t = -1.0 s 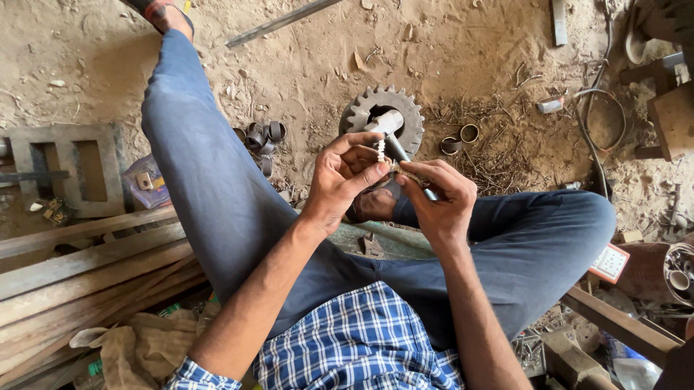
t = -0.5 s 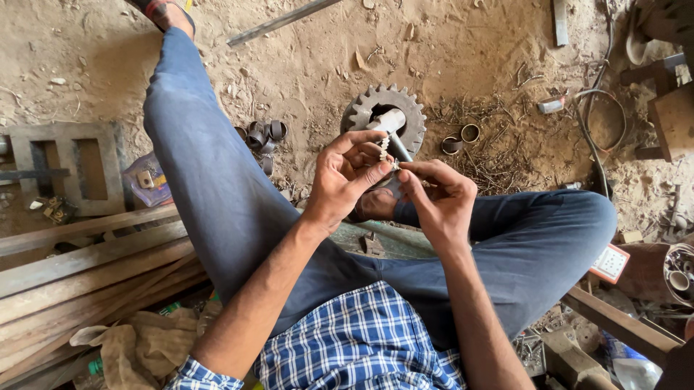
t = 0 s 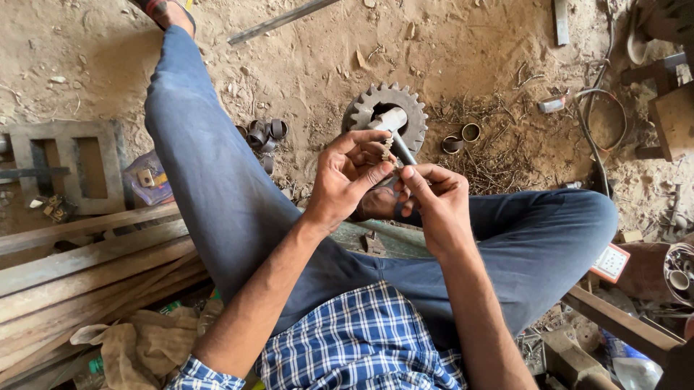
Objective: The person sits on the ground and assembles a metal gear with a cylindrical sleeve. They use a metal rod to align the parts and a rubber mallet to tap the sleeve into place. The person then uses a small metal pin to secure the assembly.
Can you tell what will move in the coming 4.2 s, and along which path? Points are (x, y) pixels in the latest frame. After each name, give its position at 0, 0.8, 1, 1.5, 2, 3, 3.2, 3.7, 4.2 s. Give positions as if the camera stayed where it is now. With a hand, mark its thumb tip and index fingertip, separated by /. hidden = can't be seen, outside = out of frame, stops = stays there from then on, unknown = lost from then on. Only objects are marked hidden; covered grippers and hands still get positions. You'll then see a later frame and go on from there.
small notched metal hinge piece: (387, 148) (380, 138) (374, 136) (374, 135) (388, 145) (382, 146) (380, 145) (382, 150) hidden
small brass hinge piece: (399, 169) (393, 159) (393, 164) (389, 157) (409, 154) (389, 152) (389, 151) (394, 156) hidden
left hand: (390, 167)/(386, 134) (384, 159)/(376, 126) (381, 154)/(372, 121) (378, 152)/(370, 119) (388, 161)/(388, 141) (382, 160)/(389, 145) (381, 154)/(387, 147) (387, 160)/(391, 146) (391, 164)/(391, 157)
right hand: (408, 170)/(400, 175) (396, 180)/(400, 162) (395, 181)/(409, 148) (394, 176)/(397, 159) (415, 161)/(413, 155) (396, 160)/(401, 152) (395, 160)/(400, 151) (398, 163)/(402, 151) (402, 168)/(407, 162)

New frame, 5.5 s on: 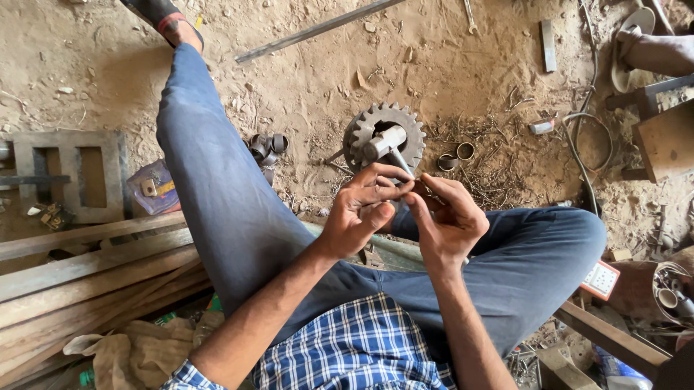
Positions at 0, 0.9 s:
left hand: (390, 210)/(409, 190) (401, 196)/(400, 185)
right hand: (409, 196)/(426, 175) (412, 192)/(415, 185)

